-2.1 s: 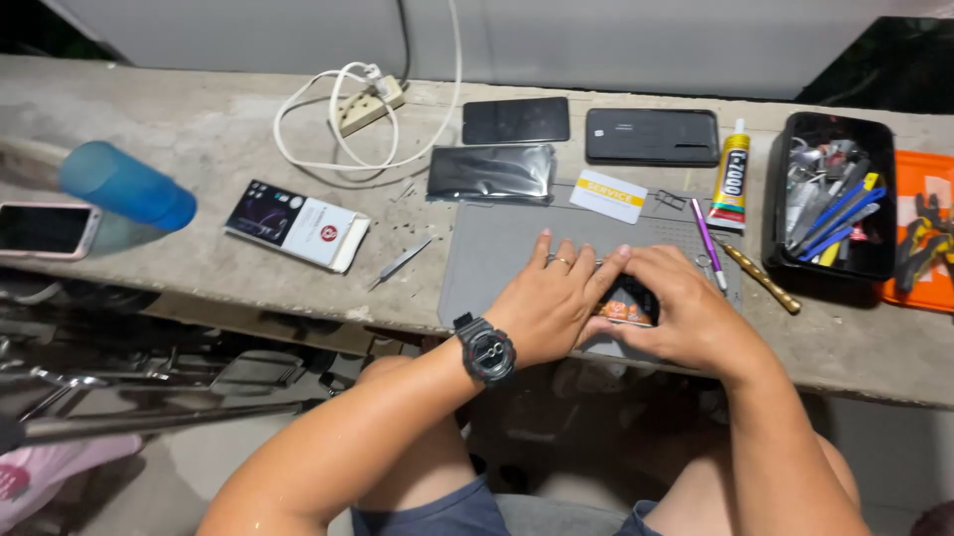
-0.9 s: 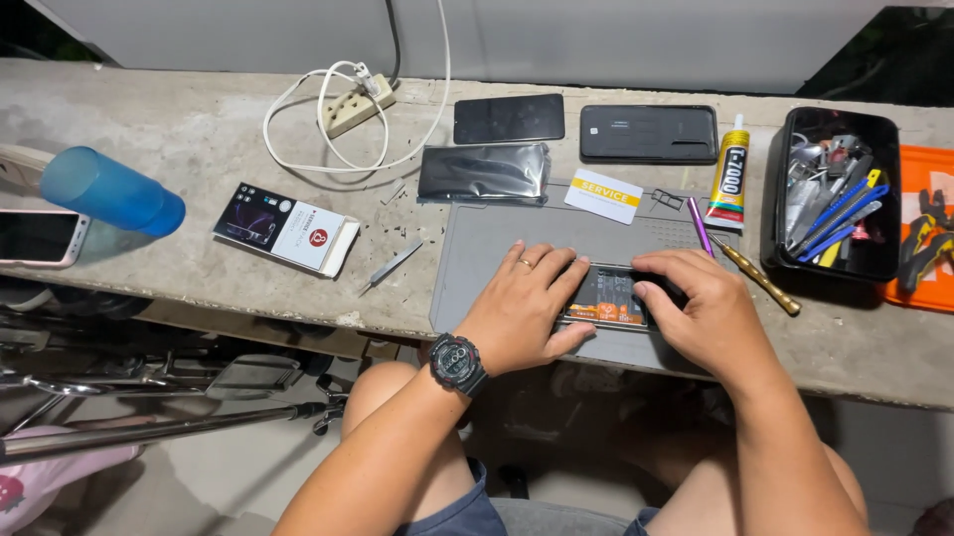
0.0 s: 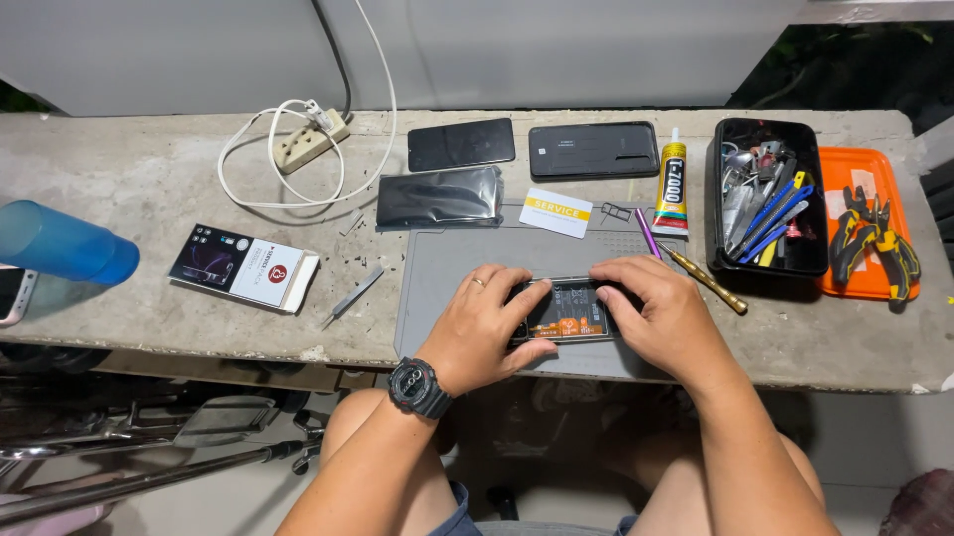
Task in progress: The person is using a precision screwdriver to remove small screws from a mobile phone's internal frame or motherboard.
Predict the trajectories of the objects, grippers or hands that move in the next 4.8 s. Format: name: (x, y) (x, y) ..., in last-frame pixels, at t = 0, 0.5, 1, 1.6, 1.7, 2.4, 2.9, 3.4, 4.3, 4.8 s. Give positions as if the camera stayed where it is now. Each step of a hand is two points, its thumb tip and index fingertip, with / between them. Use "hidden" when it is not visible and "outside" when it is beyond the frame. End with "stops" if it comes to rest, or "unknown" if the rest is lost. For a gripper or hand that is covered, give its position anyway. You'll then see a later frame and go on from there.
opened phone with exposed battery: (558, 310) (559, 310) (561, 309) (564, 310) (563, 311) (564, 311) (565, 308) (536, 305) (506, 306) (506, 306)
gold precision screwdriver: (705, 280) (705, 280) (705, 280) (705, 280) (705, 280) (697, 275) (732, 276) (690, 260) (652, 222) (695, 209)
left hand: (550, 341)/(549, 281) (551, 342)/(549, 282) (553, 343)/(548, 285) (547, 342)/(546, 285) (548, 343)/(547, 285) (557, 345)/(555, 281) (557, 344)/(560, 273) (527, 334)/(532, 265) (566, 274)/(569, 284) (542, 217)/(578, 198)
right hand: (605, 287)/(589, 278) (607, 287)/(590, 278) (610, 284)/(593, 275) (744, 232)/(732, 220) (729, 239)/(717, 228) (728, 306)/(719, 286) (742, 274)/(794, 238) (683, 265)/(733, 210) (633, 228)/(702, 171) (672, 215)/(752, 165)

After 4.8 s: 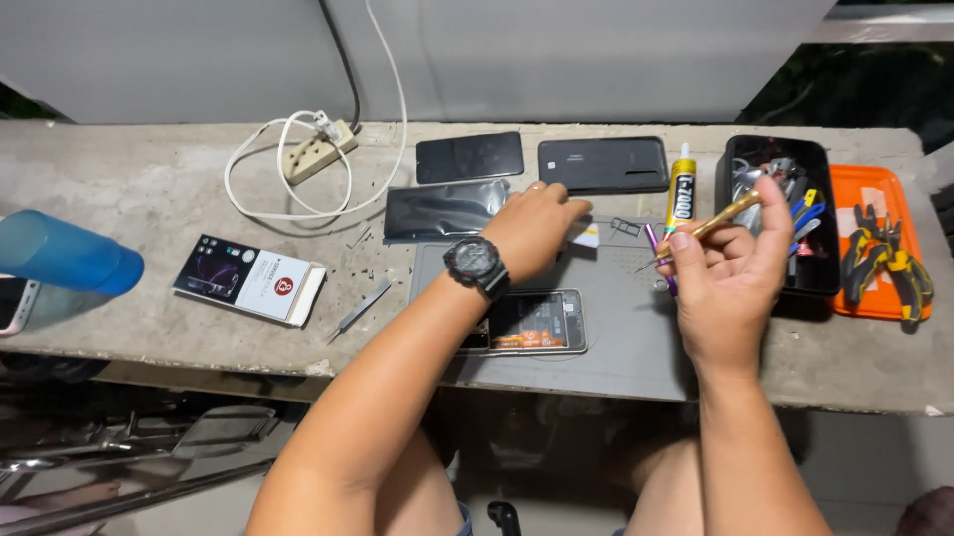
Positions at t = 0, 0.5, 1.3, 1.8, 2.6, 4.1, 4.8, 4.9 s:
gold precision screwdriver: (707, 228) (739, 236) (625, 257) (603, 258) (592, 263) (594, 265) (616, 258) (628, 255)
white and yellow SERVICE card: (578, 232) (479, 108) (470, 157) stops
left hand: (549, 231)/(585, 212) (464, 124)/(472, 105) (578, 359)/(566, 296) stops
right hand: (683, 233)/(764, 184) (705, 248)/(796, 192) (611, 276)/(662, 219) (593, 276)/(632, 220) (587, 278)/(598, 232) (593, 272)/(603, 232) (616, 265)/(643, 211) (627, 262)/(663, 205)

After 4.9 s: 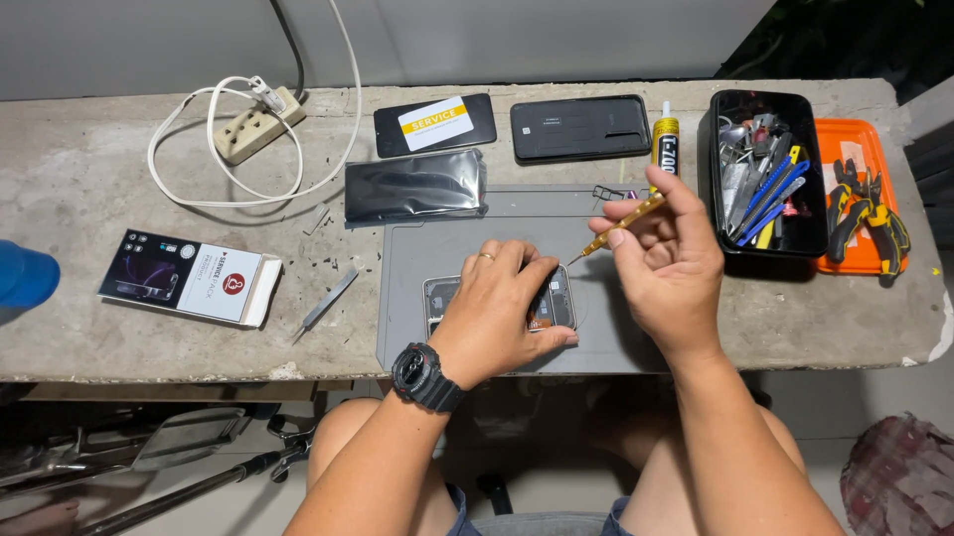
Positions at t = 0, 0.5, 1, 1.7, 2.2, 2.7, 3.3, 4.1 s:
opened phone with exposed battery: (499, 305) (505, 305) (513, 307) (512, 309) (515, 294) (498, 228) (487, 238) (486, 279)
gold precision screwdriver: (620, 226) (641, 226) (652, 223) (624, 260) (615, 259) (603, 260) (609, 252) (616, 242)
left hand: (567, 341)/(553, 267) (546, 359)/(544, 263) (522, 367)/(514, 270) (514, 363)/(515, 281) (520, 308)/(511, 297) (484, 192)/(470, 217) (478, 202)/(463, 223) (480, 283)/(479, 276)
right hand: (615, 233)/(653, 168) (640, 221)/(680, 169) (651, 216)/(693, 167) (603, 256)/(629, 254) (612, 266)/(608, 251) (607, 255)/(583, 233) (587, 249)/(552, 248) (615, 247)/(603, 226)

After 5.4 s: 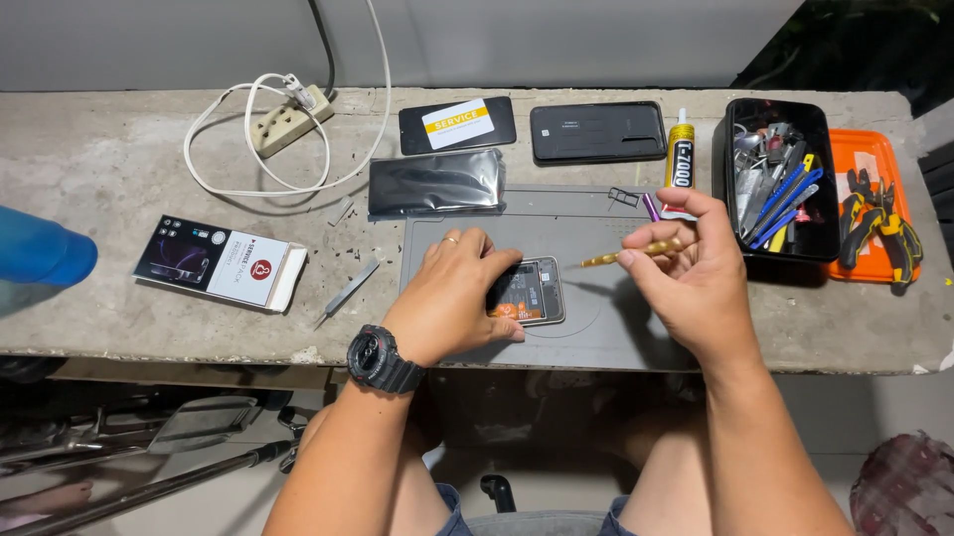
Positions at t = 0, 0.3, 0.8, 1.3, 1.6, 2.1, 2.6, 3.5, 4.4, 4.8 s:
gold precision screwdriver: (629, 253) (613, 251) (587, 256) (572, 254) (565, 256) (575, 256) (568, 258) (569, 257) (580, 260) (615, 243)
left hand: (521, 338)/(513, 259) (523, 339)/(512, 262) (525, 341)/(513, 262) (523, 344)/(512, 261) (546, 305)/(549, 237) (561, 283)/(568, 237) (565, 279)/(570, 268) (570, 276)/(557, 259) (508, 351)/(508, 259) (507, 351)/(508, 260)
right hand: (624, 255)/(664, 193) (611, 247)/(627, 204) (582, 258)/(594, 211) (552, 256)/(559, 218) (561, 265)/(538, 226) (567, 259)/(561, 229) (562, 260)/(554, 232) (557, 258)/(561, 220) (575, 260)/(587, 208) (618, 243)/(639, 191)

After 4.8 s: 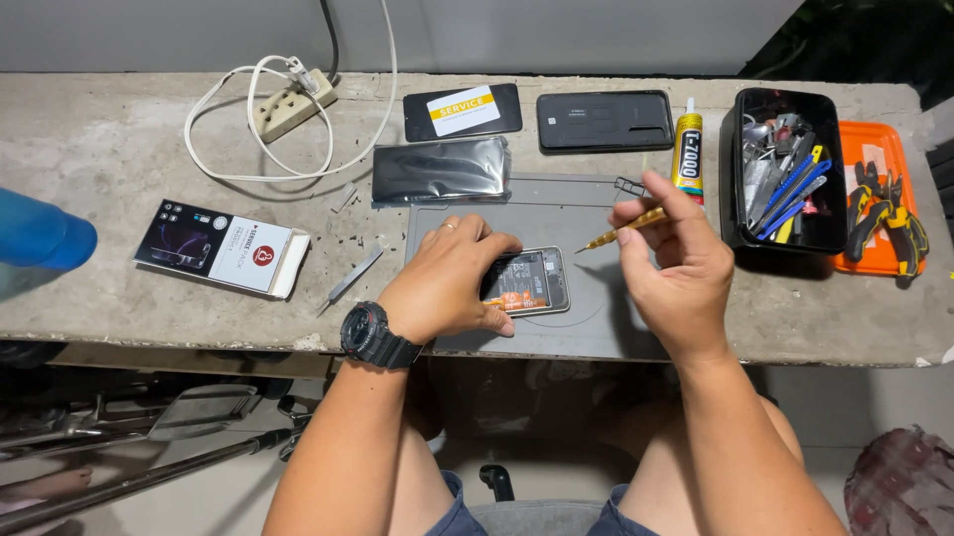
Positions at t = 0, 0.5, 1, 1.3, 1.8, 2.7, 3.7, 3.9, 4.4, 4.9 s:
gold precision screwdriver: (623, 229) (615, 253) (605, 258) stops
metal tweezers: (350, 277) (350, 277) (344, 278) hidden hidden (586, 287) (574, 279) stops
left hand: (512, 338)/(513, 248) (513, 337)/(510, 250) (585, 288)/(573, 230) (588, 275)/(560, 233) (595, 272)/(567, 232) (535, 250)/(546, 242) (527, 245)/(545, 232) stops
right hand: (626, 230)/(649, 177) (618, 268)/(608, 249) (368, 281)/(365, 284) (347, 285)/(352, 292) (325, 287)/(336, 275) (598, 291)/(589, 281) (586, 285)/(576, 279) stops

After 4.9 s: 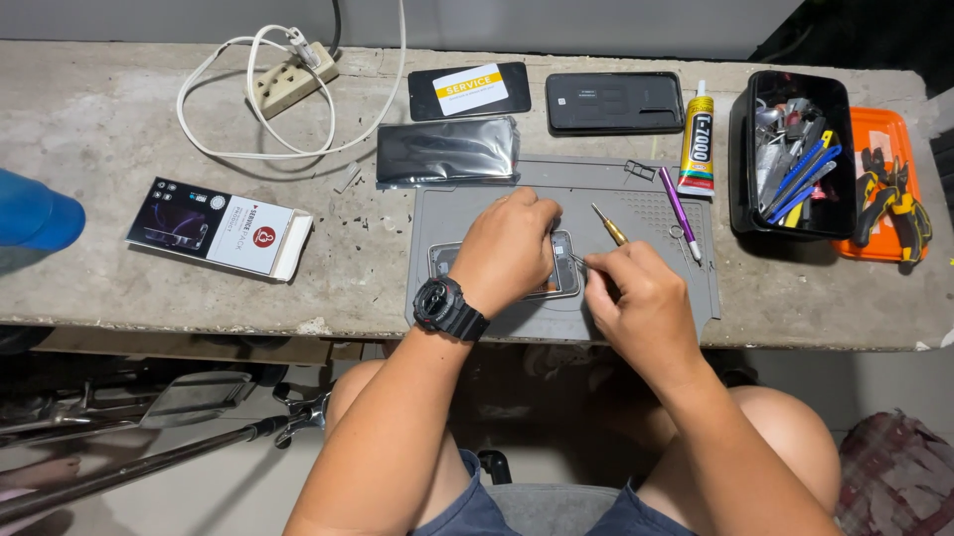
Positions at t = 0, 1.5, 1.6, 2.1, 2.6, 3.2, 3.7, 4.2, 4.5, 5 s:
gold precision screwdriver: (614, 232) hidden hidden hidden hidden hidden (619, 236) (649, 239) (650, 230) (615, 249)
metal tweezers: (587, 264) (595, 202) (594, 204) (591, 203) (590, 203) (597, 186) (636, 205) stops
left hand: (536, 229)/(553, 220) (546, 224)/(551, 217) (548, 226)/(551, 218) (548, 226)/(550, 219) (549, 228)/(550, 219) (548, 229)/(550, 220) (537, 227)/(543, 212) (540, 312)/(548, 224) (542, 317)/(550, 230) (549, 316)/(546, 235)
right hand: (598, 270)/(587, 263) (604, 208)/(599, 196) (601, 210)/(594, 199) (597, 208)/(590, 196) (594, 206)/(589, 195) (609, 193)/(603, 180) (635, 223)/(632, 215) (656, 242)/(646, 227) (640, 228)/(660, 191) (616, 242)/(627, 200)

